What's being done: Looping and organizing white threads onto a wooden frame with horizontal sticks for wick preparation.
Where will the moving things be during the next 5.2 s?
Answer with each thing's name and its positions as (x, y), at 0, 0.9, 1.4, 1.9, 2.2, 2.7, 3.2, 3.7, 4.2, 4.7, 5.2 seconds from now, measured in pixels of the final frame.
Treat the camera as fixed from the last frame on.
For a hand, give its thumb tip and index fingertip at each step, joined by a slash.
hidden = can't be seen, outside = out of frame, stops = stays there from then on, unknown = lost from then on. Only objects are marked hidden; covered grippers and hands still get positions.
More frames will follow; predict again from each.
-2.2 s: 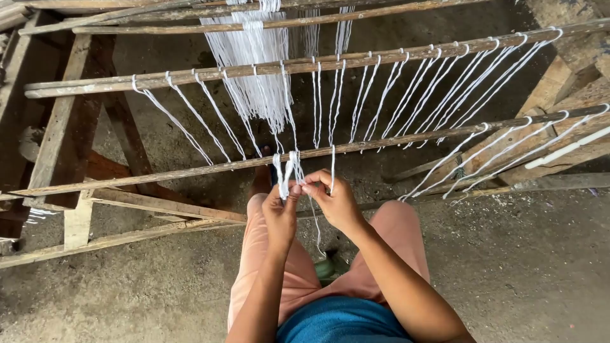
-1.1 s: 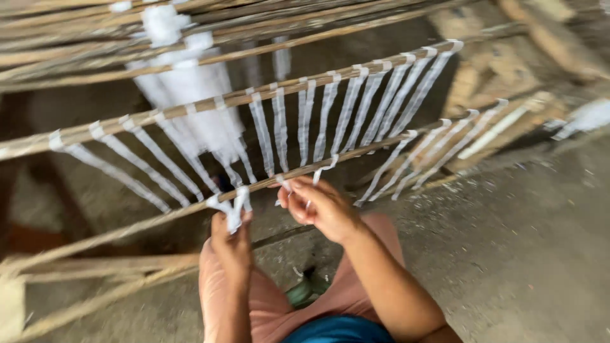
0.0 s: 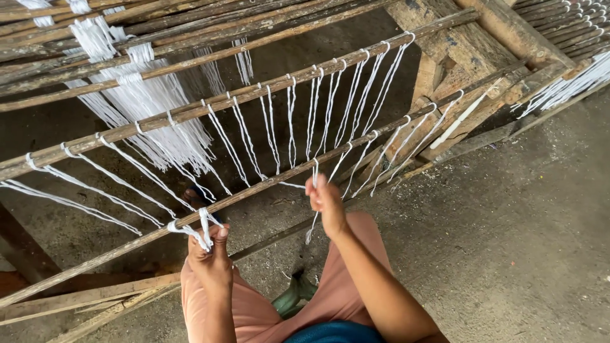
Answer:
bundle of white threads: (204, 238) (212, 234) (206, 230) (206, 230) (203, 230) (183, 234) (184, 234) (184, 228) (186, 228) (182, 230) (152, 238)
left hand: (224, 231)/(224, 230) (232, 234)/(217, 218) (215, 223)/(214, 219) (206, 229)/(215, 224) (206, 225)/(207, 222) (184, 225)/(185, 232) (188, 224)/(191, 231) (182, 232)/(187, 228) (181, 235)/(184, 232) (180, 233)/(187, 229) (150, 237)/(152, 235)
right hand: (322, 181)/(309, 197) (218, 212)/(216, 210) (257, 192)/(246, 191) (214, 217)/(213, 208) (229, 206)/(225, 202) (246, 195)/(230, 207) (288, 173)/(264, 194) (275, 265)/(286, 258) (197, 214)/(192, 211) (228, 200)/(224, 194) (206, 211)/(202, 211)

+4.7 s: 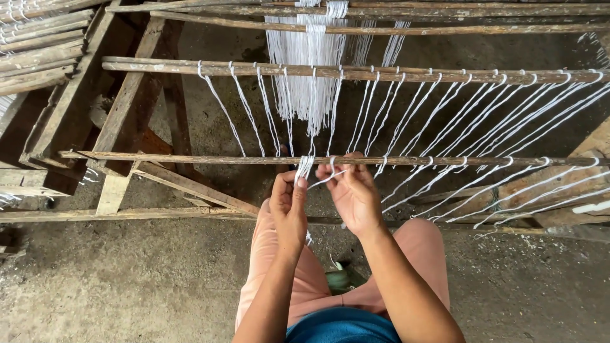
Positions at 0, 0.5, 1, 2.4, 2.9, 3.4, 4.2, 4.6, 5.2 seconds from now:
bundle of white threads: (302, 175) (277, 171) (268, 173) (266, 172) (264, 178) (218, 175) (218, 175) (220, 173) (215, 178)
left hand: (301, 177)/(306, 176) (277, 168)/(278, 168) (274, 171)/(277, 172) (261, 178)/(268, 175) (259, 189)/(262, 186) (220, 184)/(227, 180) (217, 182)/(231, 182) (213, 180)/(224, 181) (205, 187)/(215, 186)
right hand: (346, 168)/(343, 161) (325, 168)/(321, 168) (332, 163)/(302, 176) (333, 212)/(337, 215) (266, 188)/(262, 187) (264, 180)/(260, 169) (291, 156)/(258, 175) (273, 223)/(272, 227) (252, 212)/(250, 215)

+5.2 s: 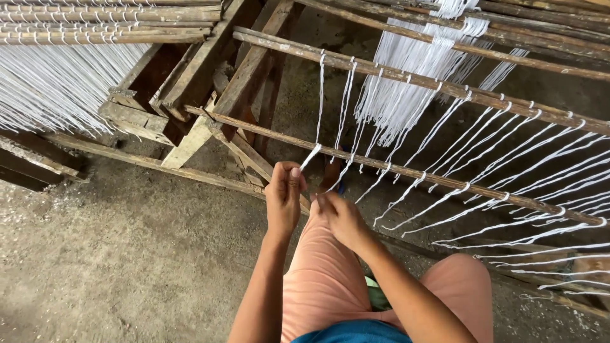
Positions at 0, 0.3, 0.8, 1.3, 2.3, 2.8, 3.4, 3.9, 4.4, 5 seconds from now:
bundle of white threads: (305, 163) (306, 162) (307, 166) (297, 157) (306, 166) (303, 166) (293, 161) (277, 146) (288, 154) (285, 154)
left hand: (295, 170)/(302, 171) (294, 175)/(299, 174) (304, 175)/(308, 176) (292, 161)/(298, 164) (308, 176)/(307, 180) (300, 170)/(303, 175) (290, 164)/(293, 169) (272, 149)/(276, 152) (282, 160)/(290, 165) (275, 163)/(281, 171)
right hand: (321, 205)/(317, 208) (299, 171)/(298, 175) (311, 160)/(308, 159) (325, 158)/(321, 164) (306, 169)/(309, 165) (310, 166)/(309, 164) (310, 162)/(308, 162) (326, 170)/(327, 170) (302, 192)/(299, 200) (293, 231)/(303, 231)

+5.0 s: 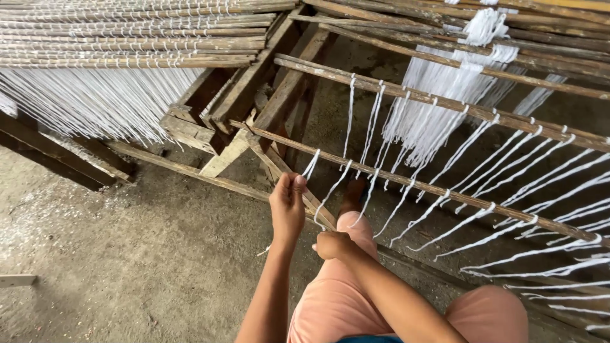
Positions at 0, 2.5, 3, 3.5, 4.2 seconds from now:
right hand: (314, 245)/(323, 246) outside outside (561, 268)/(596, 240) (427, 224)/(430, 187)

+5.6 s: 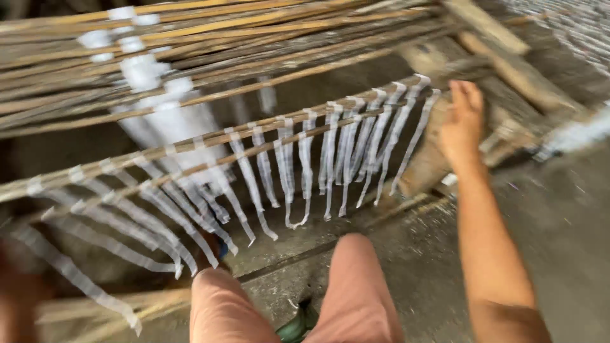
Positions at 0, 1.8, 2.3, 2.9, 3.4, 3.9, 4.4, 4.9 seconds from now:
thin wooden stick: (257, 150) (220, 134) stops
thin wooden stick: (238, 91) hidden (215, 205) (285, 202) (239, 224) stops
bundle of white threads: (191, 148) (198, 75) (227, 258) (254, 244) (260, 264) (252, 257) (246, 252) (237, 268)
left hand: (12, 245)/(4, 209) outside (156, 233)/(179, 222) (238, 223)/(240, 213) (238, 247)/(245, 247) (234, 250)/(243, 250) (238, 253)/(243, 251) (211, 260)/(216, 257)

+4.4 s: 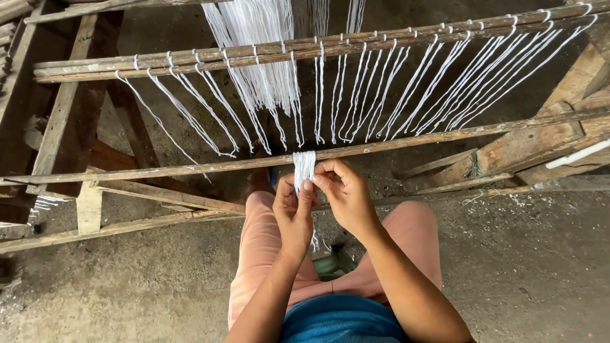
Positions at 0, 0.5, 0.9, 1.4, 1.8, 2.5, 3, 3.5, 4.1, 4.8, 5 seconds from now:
bundle of white threads: (305, 186) (292, 198) (287, 188) (285, 187) (290, 186) (289, 195) (293, 197) (282, 191) (284, 184) (265, 189) (270, 185)
left hand: (307, 182)/(311, 182) (280, 182)/(285, 180) (293, 187)/(290, 185) (288, 184)/(295, 184) (299, 188)/(303, 190) (299, 198)/(300, 199) (305, 205)/(302, 204) (298, 195)/(295, 197) (299, 168)/(298, 163) (267, 172)/(272, 169) (271, 168)/(277, 169)
right hand: (314, 175)/(314, 173) (337, 170)/(337, 166) (300, 177)/(299, 172) (317, 168)/(316, 169) (310, 175)/(308, 167) (309, 213)/(308, 197) (311, 207)/(311, 204) (357, 208)/(354, 198) (318, 167)/(310, 153) (390, 149)/(371, 160) (451, 148)/(441, 152)

